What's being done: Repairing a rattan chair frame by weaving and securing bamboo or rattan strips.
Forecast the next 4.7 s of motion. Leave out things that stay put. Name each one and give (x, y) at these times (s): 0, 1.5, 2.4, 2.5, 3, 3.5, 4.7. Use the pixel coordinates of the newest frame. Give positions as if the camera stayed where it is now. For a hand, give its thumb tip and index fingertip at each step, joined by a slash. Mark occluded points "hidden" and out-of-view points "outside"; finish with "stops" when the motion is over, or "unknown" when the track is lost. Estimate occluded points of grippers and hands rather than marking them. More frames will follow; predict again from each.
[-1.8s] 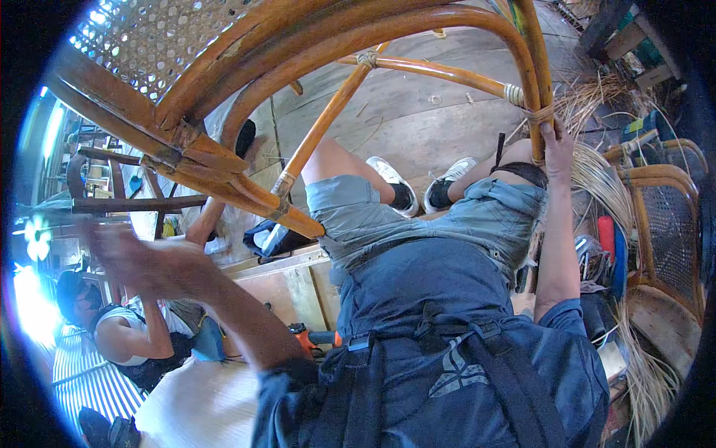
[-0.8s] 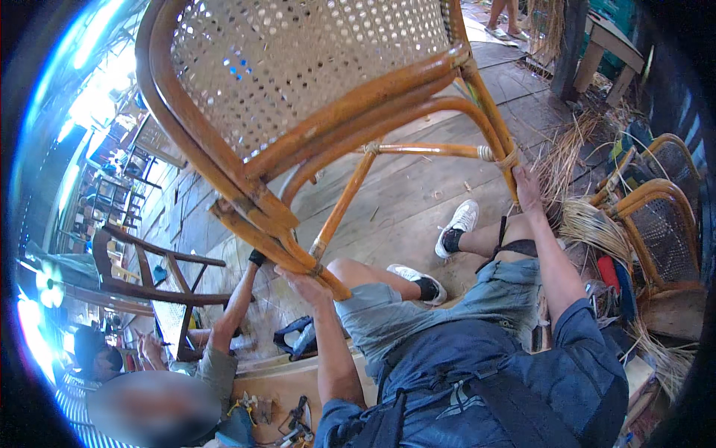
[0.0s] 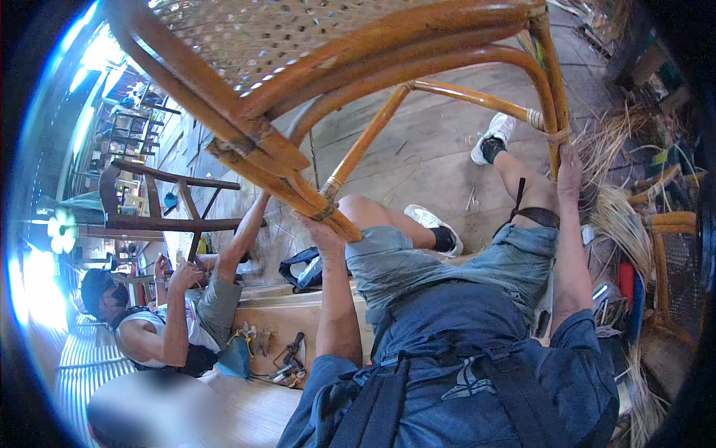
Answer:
honey-colored rattan chair with woven cane back: (364, 58) (406, 55) (403, 28) (424, 21) (507, 1) stops
left hand: (308, 204)/(309, 192) (373, 186)/(364, 192) (353, 214)/(357, 200) (399, 212)/(401, 202) (496, 245)/(497, 243) (485, 243)/(483, 244) (561, 218)/(563, 217)
right hand: (564, 145)/(560, 141) (589, 181)/(581, 183) (551, 220)/(551, 217) (554, 232)/(553, 231) (570, 191)/(567, 191) (581, 214)/(581, 221) (584, 192)/(586, 190)

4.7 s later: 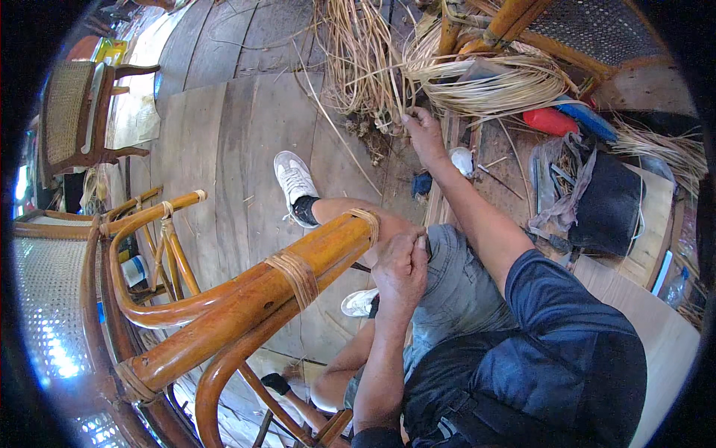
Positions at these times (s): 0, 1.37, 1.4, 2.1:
long thin rattan strip: (403, 106) (420, 198) (420, 207) (383, 263)
left hand: (419, 240)/(420, 232) (409, 304)/(423, 311) (404, 325)/(416, 330) (356, 438)/(351, 434)
right hand: (403, 118)/(402, 111) (420, 146)/(403, 155) (418, 143)/(402, 149) (393, 148)/(380, 144)

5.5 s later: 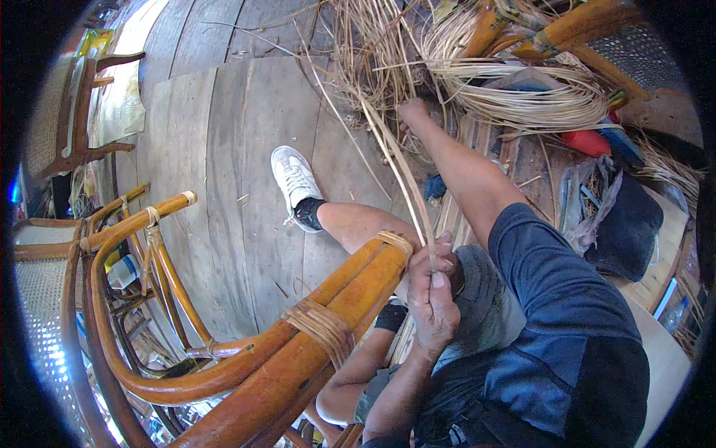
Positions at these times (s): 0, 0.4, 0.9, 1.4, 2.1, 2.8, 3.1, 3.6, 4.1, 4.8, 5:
long thin rattan strip: (401, 162) (393, 159) (393, 161) (397, 159) (392, 175) (395, 171) (419, 177) (442, 336) (342, 417) (466, 249) (498, 297)
left hand: (439, 273)/(448, 264) (438, 272)/(449, 264) (433, 268)/(444, 261) (437, 266)/(442, 259) (432, 267)/(443, 259) (436, 267)/(445, 255) (451, 290)/(462, 281) (405, 432)/(400, 424) (392, 440)/(384, 438) (462, 349)/(460, 339) (466, 349)/(465, 336)
right hand: (396, 107)/(398, 113) (387, 87)/(394, 83) (411, 84)/(413, 71) (411, 87)/(416, 83) (416, 93)/(424, 100) (406, 123)/(404, 121) (456, 156)/(437, 169) (472, 175)/(460, 140) (502, 300)/(498, 282) (514, 321)/(518, 305) (523, 306)/(530, 298)

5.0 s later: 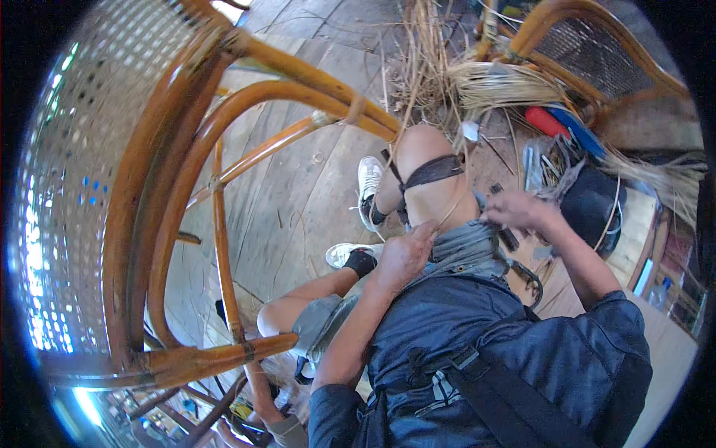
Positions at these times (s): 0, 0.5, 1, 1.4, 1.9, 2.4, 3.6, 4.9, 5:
honey-colored rattan chair with woven cane back: (140, 185) (147, 201) (128, 262) (133, 237) stops
long thin rattan strip: (461, 185) (462, 201) (450, 202) (391, 170) (418, 158) (405, 173) (426, 154) (377, 230) (381, 224)
small knife with dark wrapped handle: hidden hidden hidden hidden hidden hidden (506, 207) (422, 164) (432, 192)
left hand: (430, 238)/(431, 224) (436, 236)/(438, 226) (427, 240)/(431, 227) (394, 217)/(396, 209) (372, 244)/(371, 236) (397, 194)/(408, 193) (409, 194)/(414, 187) (351, 310)/(359, 306) (359, 300)/(368, 295)
right hand: (485, 219)/(494, 221) (351, 89)/(348, 101) (328, 87)/(328, 99) (421, 94)/(409, 120) outside (411, 147)/(408, 146) (507, 207)/(509, 190) (415, 173)/(414, 150) (419, 207)/(413, 187)

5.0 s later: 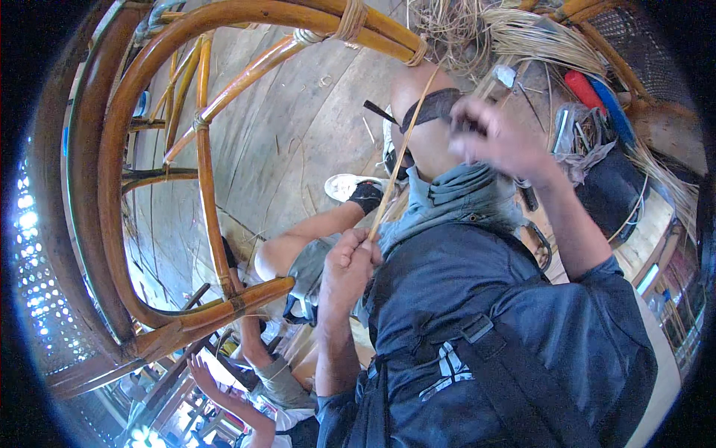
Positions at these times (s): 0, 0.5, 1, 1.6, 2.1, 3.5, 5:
long thin rattan strip: (399, 157) (435, 141) (424, 196) (427, 141) (445, 149) (420, 162) (430, 109)
small knife with dark wrapped handle: (470, 129) (467, 163) (481, 223) (451, 218) (425, 222) (451, 200) (458, 172)
left hand: (367, 243)/(376, 237) (368, 229)/(366, 224) (439, 117)/(440, 89) (407, 238)/(417, 239) (392, 250)/(392, 243) (381, 226)/(376, 212) (389, 186)/(393, 186)
right hand: (454, 143)/(447, 119) (442, 129)/(439, 139) (468, 195)/(422, 213) (426, 215)/(414, 205) (406, 242)/(397, 223) (432, 227)/(421, 208) (423, 170)/(420, 169)

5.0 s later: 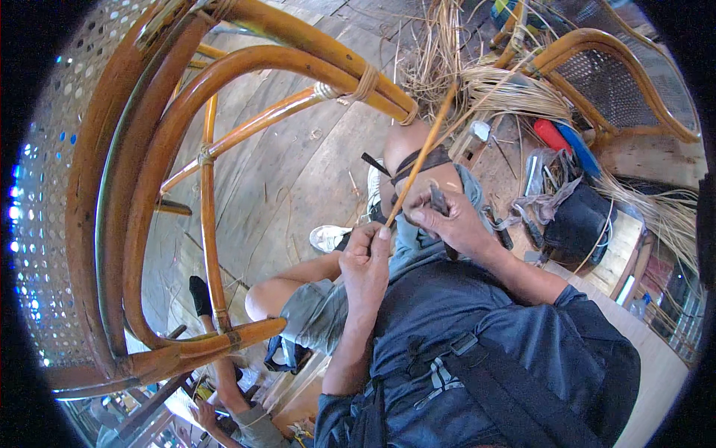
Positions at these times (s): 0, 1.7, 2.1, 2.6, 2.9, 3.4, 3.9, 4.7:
long thin rattan strip: (420, 162) (412, 151) (449, 135) (442, 124) (416, 146) (414, 157) (446, 138) (455, 169)
small knife with dark wrapped handle: (443, 215) (426, 235) (418, 214) (433, 203) (470, 130) (458, 119) (487, 63) (473, 173)
left hand: (383, 230)/(386, 230) (391, 232)/(400, 235) (401, 221)/(407, 226) (359, 221)/(370, 223) (308, 252)/(323, 254) (301, 274)/(306, 274) (280, 285)/(290, 286) (371, 257)/(374, 252)
right hand: (413, 215)/(410, 215) (407, 214)/(392, 213) (417, 212)/(403, 201) (429, 201)/(424, 184) (471, 89)/(464, 94) (448, 82)/(448, 88) (476, 49)/(473, 55) (466, 138)/(462, 143)

